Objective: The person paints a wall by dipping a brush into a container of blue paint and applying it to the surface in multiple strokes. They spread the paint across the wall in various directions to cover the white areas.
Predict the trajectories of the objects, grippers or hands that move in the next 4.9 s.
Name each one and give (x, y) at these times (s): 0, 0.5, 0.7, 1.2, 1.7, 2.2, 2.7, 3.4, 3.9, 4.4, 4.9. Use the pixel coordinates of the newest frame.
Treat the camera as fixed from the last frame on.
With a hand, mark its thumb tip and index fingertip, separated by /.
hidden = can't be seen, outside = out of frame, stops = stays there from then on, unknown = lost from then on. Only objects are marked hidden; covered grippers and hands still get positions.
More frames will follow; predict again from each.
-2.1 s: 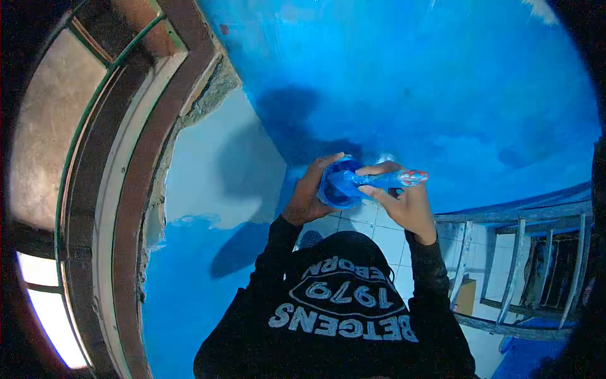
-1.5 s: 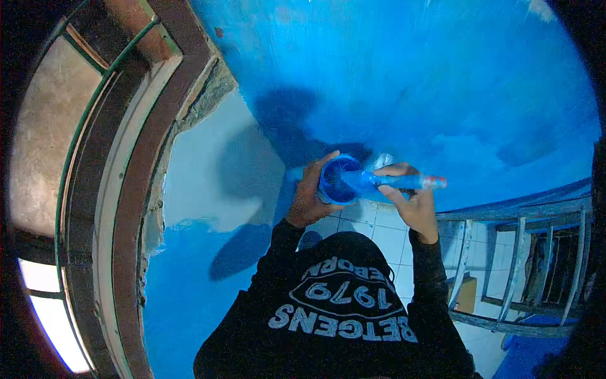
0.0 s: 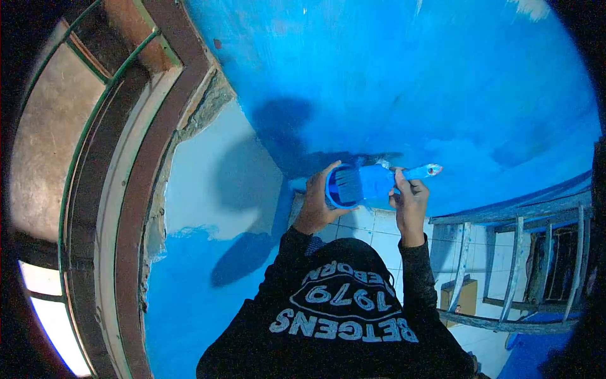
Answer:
blue paint cup: (343, 188) (345, 187) (348, 186) (357, 192) (363, 199) (359, 199) (358, 200) (353, 198) (348, 197) (344, 198) (358, 200)
paintbrush with red-tipped handle: (388, 180) (401, 185) (412, 175) (520, 24) hidden (385, 111) outside outside hidden (436, 119) (448, 41)
left hand: (354, 210)/(337, 163) (358, 212)/(340, 165) (361, 212)/(342, 162) (368, 215)/(349, 168) (374, 223)/(360, 176) (370, 221)/(353, 175) (370, 224)/(354, 177) (366, 220)/(347, 175) (361, 220)/(342, 175) (356, 219)/(336, 176) (369, 223)/(353, 179)
right hand: (399, 173)/(394, 176) (416, 182)/(410, 184) (432, 177)/(425, 181) (512, 13)/outside unknown

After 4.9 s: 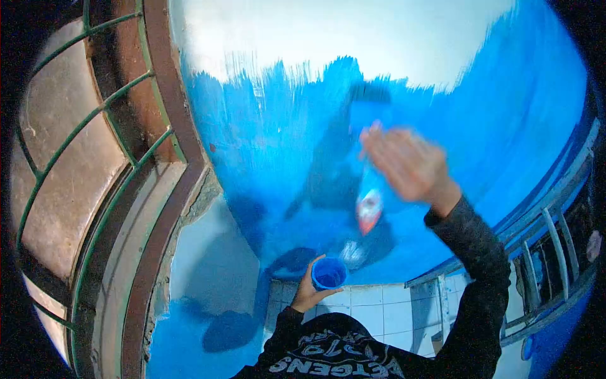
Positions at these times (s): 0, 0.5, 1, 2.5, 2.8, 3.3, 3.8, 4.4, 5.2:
blue paint cup: (329, 274) (333, 279) (328, 276) (326, 280) (322, 280) (318, 280) (312, 277) stops
paintbrush with red-tipped handle: (370, 152) (378, 133) (371, 163) (346, 170) (338, 92) (270, 126) (250, 101) (239, 184) (259, 156)
left hand: (341, 291)/(323, 257) (343, 296)/(328, 261) (340, 293)/(322, 258) (337, 298)/(322, 264) (333, 298)/(317, 264) (330, 297)/(314, 265) (325, 294)/(307, 262) stops
right hand: (378, 157)/(367, 140) (375, 141)/(377, 124) (376, 169)/(367, 155) (355, 171)/(342, 163) (325, 115)/(318, 93) (282, 117)/(270, 107) (258, 115)/(249, 96) (248, 178)/(234, 167) (273, 163)/(253, 149)

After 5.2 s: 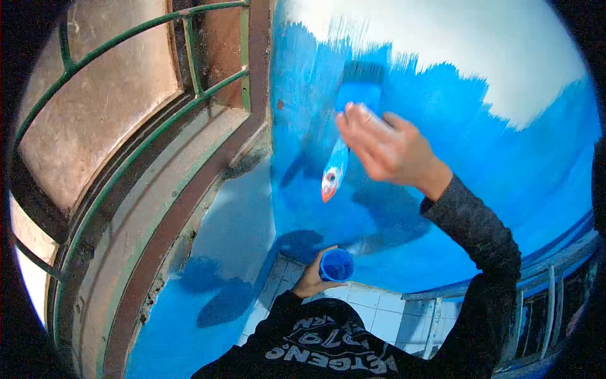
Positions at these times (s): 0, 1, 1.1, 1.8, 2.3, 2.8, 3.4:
blue paint cup: (336, 265) (331, 264) (331, 264) (328, 263) (324, 267) (325, 273) (323, 278)
paintbrush with red-tipped handle: (348, 128) (397, 28) (390, 30) (385, 52) (293, 194) (290, 179) (285, 159)
left hand: (344, 286)/(335, 248) (340, 284)/(328, 246) (339, 284)/(328, 246) (336, 285)/(325, 247) (332, 288)/(321, 249) (332, 292)/(321, 255) (329, 296)/(320, 260)
right hand: (360, 139)/(346, 119) (406, 16)/(420, 5) (394, 16)/(408, 3) (381, 63)/(402, 59) (299, 208)/(301, 196) (348, 40)/(351, 13) (290, 168)/(291, 155)

